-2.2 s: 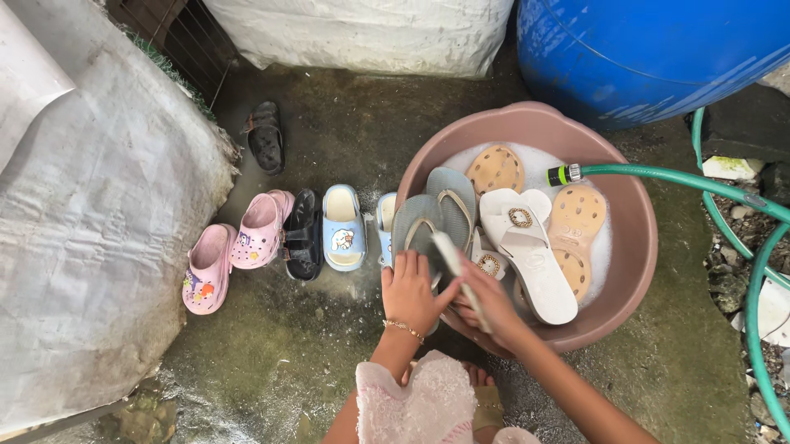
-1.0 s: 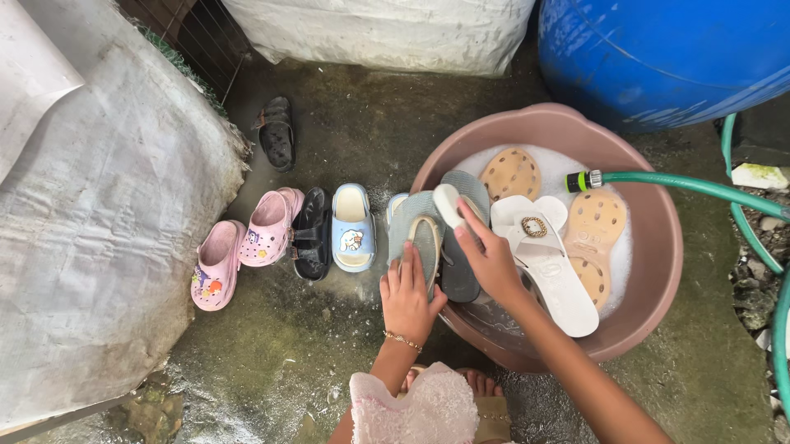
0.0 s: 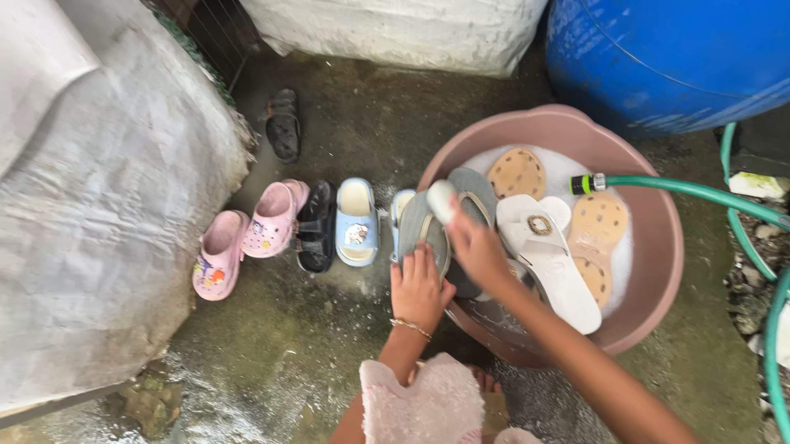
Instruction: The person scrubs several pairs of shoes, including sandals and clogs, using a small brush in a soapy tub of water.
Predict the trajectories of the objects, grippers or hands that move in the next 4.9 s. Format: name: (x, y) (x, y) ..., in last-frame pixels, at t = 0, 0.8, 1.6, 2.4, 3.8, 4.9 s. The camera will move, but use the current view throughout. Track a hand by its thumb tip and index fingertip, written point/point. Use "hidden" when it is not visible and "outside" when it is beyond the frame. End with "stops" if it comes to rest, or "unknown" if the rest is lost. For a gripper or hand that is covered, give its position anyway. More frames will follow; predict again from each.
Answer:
small white scrub brush: (446, 206) (434, 205) (474, 215) (469, 224) (510, 305) (442, 232)
grey flip-flop with beige straps: (421, 247) (426, 244) (429, 257) (427, 263) (393, 250) (395, 260)
left hand: (446, 282)/(425, 246) (449, 276)/(426, 249) (427, 260)/(415, 248) (419, 248)/(416, 240) (402, 263)/(386, 257) (416, 271)/(403, 262)
right hand: (450, 227)/(452, 200) (449, 220)/(438, 197) (488, 235)/(479, 203) (485, 245)/(477, 223) (525, 314)/(513, 299) (453, 257)/(450, 233)

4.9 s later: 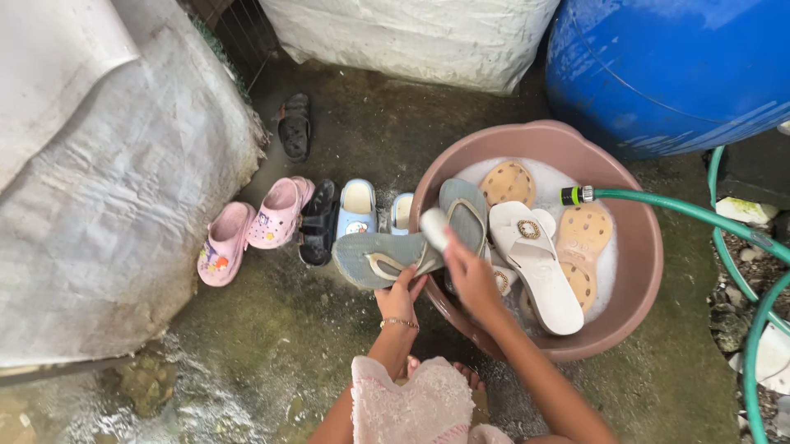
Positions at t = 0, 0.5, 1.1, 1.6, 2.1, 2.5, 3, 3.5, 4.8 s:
small white scrub brush: (438, 232) (476, 246) (459, 245) (440, 265) (530, 227) (684, 282) (550, 267) (427, 250) (491, 284)
grey flip-flop with beige straps: (393, 258) (390, 264) (394, 262) (388, 269) (393, 260) (393, 256) (396, 252) (396, 257) (429, 251)
left hand: (412, 269)/(400, 260) (401, 275)/(389, 271) (407, 275)/(394, 270) (406, 274)/(398, 270) (405, 269)/(399, 266) (404, 264)/(402, 262) (406, 261)/(402, 258) (408, 269)/(401, 261) (426, 239)/(422, 220)
right hand: (447, 256)/(446, 233) (481, 271)/(484, 245) (460, 276)/(460, 248) (454, 290)/(454, 257) (536, 268)/(526, 261) (654, 416)/(656, 406) (550, 288)/(567, 245) (446, 267)/(446, 239) (515, 306)/(501, 286)

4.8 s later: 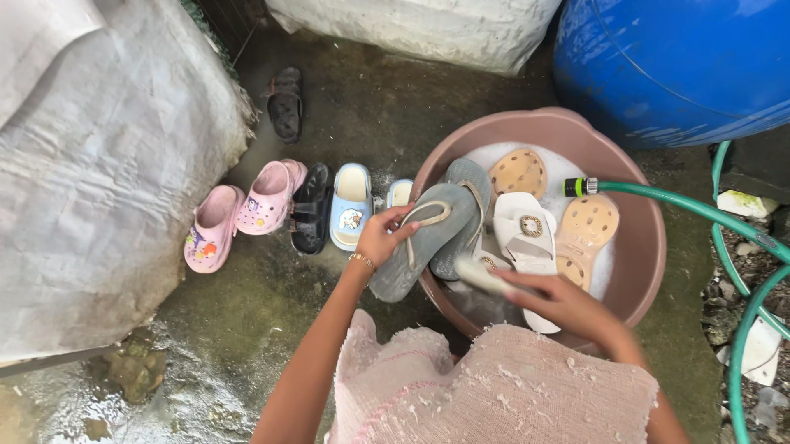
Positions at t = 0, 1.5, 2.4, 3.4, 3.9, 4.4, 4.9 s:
small white scrub brush: (484, 276) (443, 214) hidden (444, 215) (428, 221) (464, 213) (446, 226)
grey flip-flop with beige straps: (420, 241) (412, 241) (358, 213) (427, 242) (430, 238) (436, 230) (437, 227)
left hand: (417, 228)/(412, 208) (406, 255)/(395, 233) (332, 218)/(374, 204) (408, 279)/(377, 234) (414, 275)/(392, 257) (424, 268)/(396, 248) (425, 265)/(392, 249)
right hand: (508, 300)/(494, 278) (445, 239)/(452, 214) (476, 302)/(479, 298) (447, 244)/(451, 214) (445, 242)/(447, 213) (474, 241)/(478, 216) (471, 245)/(469, 225)

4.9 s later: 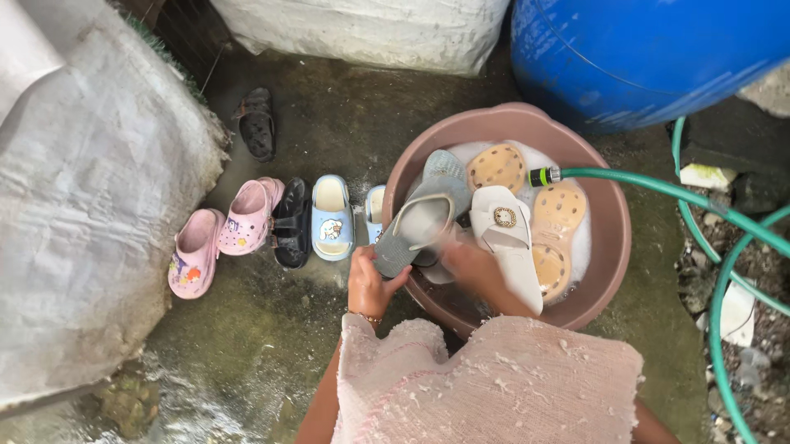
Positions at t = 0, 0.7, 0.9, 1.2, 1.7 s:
small white scrub brush: (426, 228) (551, 226) (555, 239) (532, 241) (533, 239)
grey flip-flop with beige straps: (416, 229) (445, 210) (446, 216) (449, 199) (451, 200)
left hand: (408, 268)/(374, 255) (461, 284)/(440, 245) (477, 256)/(472, 190) (467, 257)/(467, 201) (456, 225)/(460, 186)
right hand: (451, 244)/(448, 226) (554, 252)/(558, 233) (561, 267)/(565, 248) (537, 268)/(544, 245) (535, 263)/(546, 241)

